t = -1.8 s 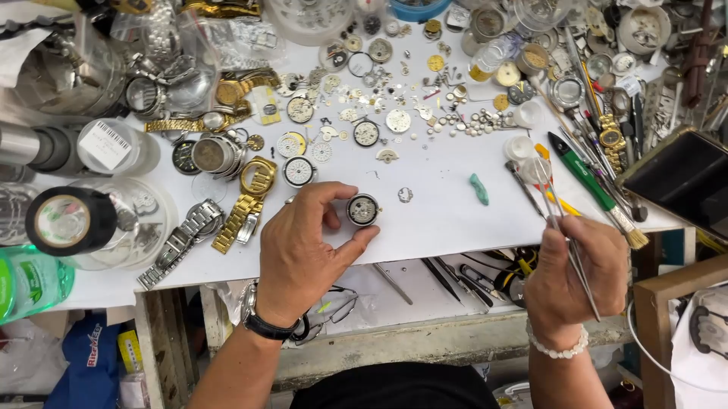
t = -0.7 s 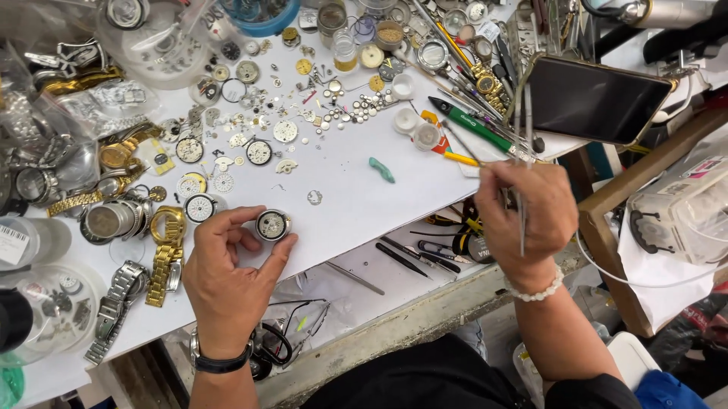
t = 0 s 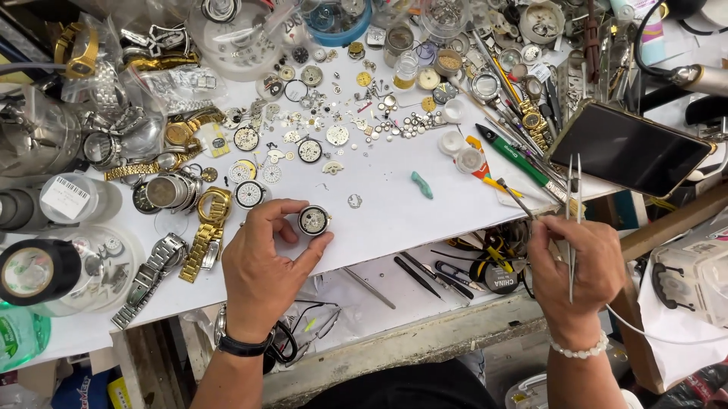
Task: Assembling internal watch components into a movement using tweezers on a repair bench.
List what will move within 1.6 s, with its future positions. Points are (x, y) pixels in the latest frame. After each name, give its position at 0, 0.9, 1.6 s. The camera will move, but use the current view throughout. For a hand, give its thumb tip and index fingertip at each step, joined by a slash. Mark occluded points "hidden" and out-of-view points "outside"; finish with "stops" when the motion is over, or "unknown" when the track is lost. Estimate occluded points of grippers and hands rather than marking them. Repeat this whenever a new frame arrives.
long steel tweezers: (572, 225) (560, 210) (496, 238)
right hand: (540, 217)/(551, 221) (532, 201)/(540, 205) (470, 219)/(473, 218)

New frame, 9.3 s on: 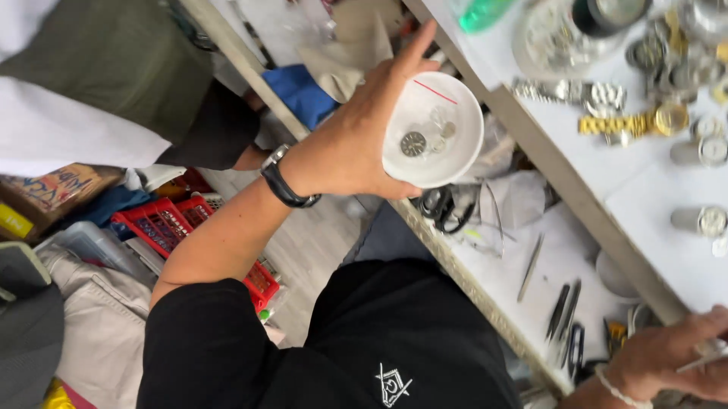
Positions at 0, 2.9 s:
white dish with watch parts: (432, 130) outside
left hand: (423, 195)/(427, 38) outside

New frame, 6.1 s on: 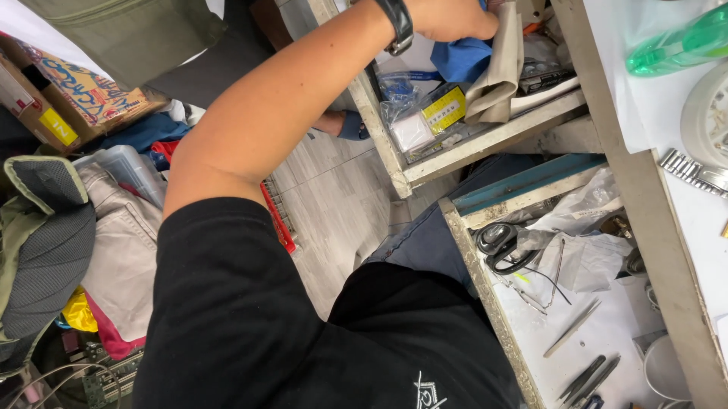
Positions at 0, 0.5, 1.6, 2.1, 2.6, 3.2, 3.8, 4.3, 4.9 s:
empty white bowl: (667, 368) (667, 368) (667, 368) (667, 368) (667, 368) (667, 368) (667, 368) (667, 368) (648, 377)
blue cloth: (461, 57) (401, 85) stops
beige cloth: (498, 68) (468, 71) stops
black tweezers: (582, 377) (582, 377) (582, 377) (582, 377) (582, 377) (582, 377) (582, 377) (559, 389) (554, 376)
slim metal craft knife: (595, 381) (595, 381) (595, 381) (595, 381) (595, 381) (595, 381) (595, 381) (564, 406) (561, 391)
left hand: (497, 21)/(477, 26) (439, 108)/(445, 45) outside (673, 366)/(690, 369) (559, 325)/(603, 325) (560, 368)/(578, 384) (544, 367)/(549, 390) (577, 395)/(585, 408) (654, 367)/(633, 364)

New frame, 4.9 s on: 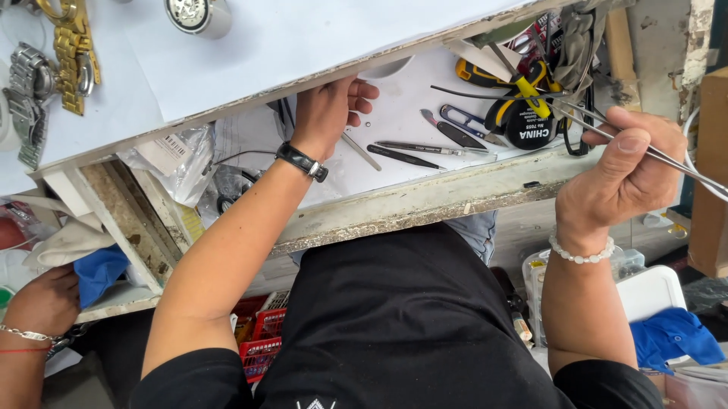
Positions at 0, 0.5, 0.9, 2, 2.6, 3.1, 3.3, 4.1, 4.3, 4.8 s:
long steel tweezers: (643, 148) (630, 144) (582, 116) (581, 115) (636, 154) (613, 95) (542, 13) outside outside outside
watch movement on round metal holder: (193, 11) (193, 11) (193, 11) (193, 11) (193, 11) (193, 11) (193, 11) (193, 11) (193, 11) outside
empty white bowl: (381, 67) (325, 127) (318, 138) (272, 174) (361, 92) hidden hidden hidden hidden hidden
left hand: (354, 69)/(368, 81) (296, 153)/(306, 160) (284, 163)/(283, 182) (239, 195)/(250, 193) (325, 104)/(331, 111) (355, 77)/(366, 78) (348, 118)/(343, 120) outside outside outside
right hand: (644, 138)/(623, 114) (633, 137)/(612, 114) (630, 136)/(611, 109) (627, 132)/(610, 106) (627, 135)/(605, 113) (599, 103)/(634, 80) outside outside outside outside

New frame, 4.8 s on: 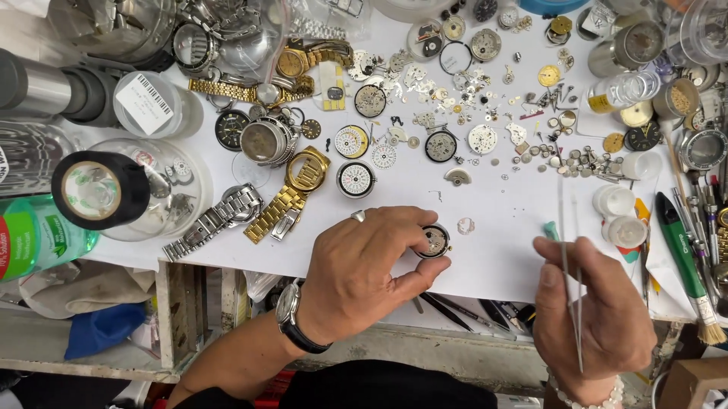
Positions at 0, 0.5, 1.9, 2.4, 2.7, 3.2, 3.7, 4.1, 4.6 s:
long steel tweezers: (571, 278) (498, 249) hidden hidden hidden (578, 321) (571, 297) (562, 313) (562, 317)
small silver watch plate: hidden hidden (95, 247) (95, 247) (101, 248) (112, 249) (214, 282) (531, 40) hidden
left hand: (446, 255)/(418, 249) (446, 264)/(415, 244) (428, 237)/(411, 242) (425, 301)/(405, 265) (154, 269)/(113, 272) (112, 259)/(96, 250) (217, 284)/(187, 283) (507, 30)/(550, 25) (657, 33)/(710, 21)
right hand: (554, 264)/(582, 246) (487, 238)/(494, 221) unknown

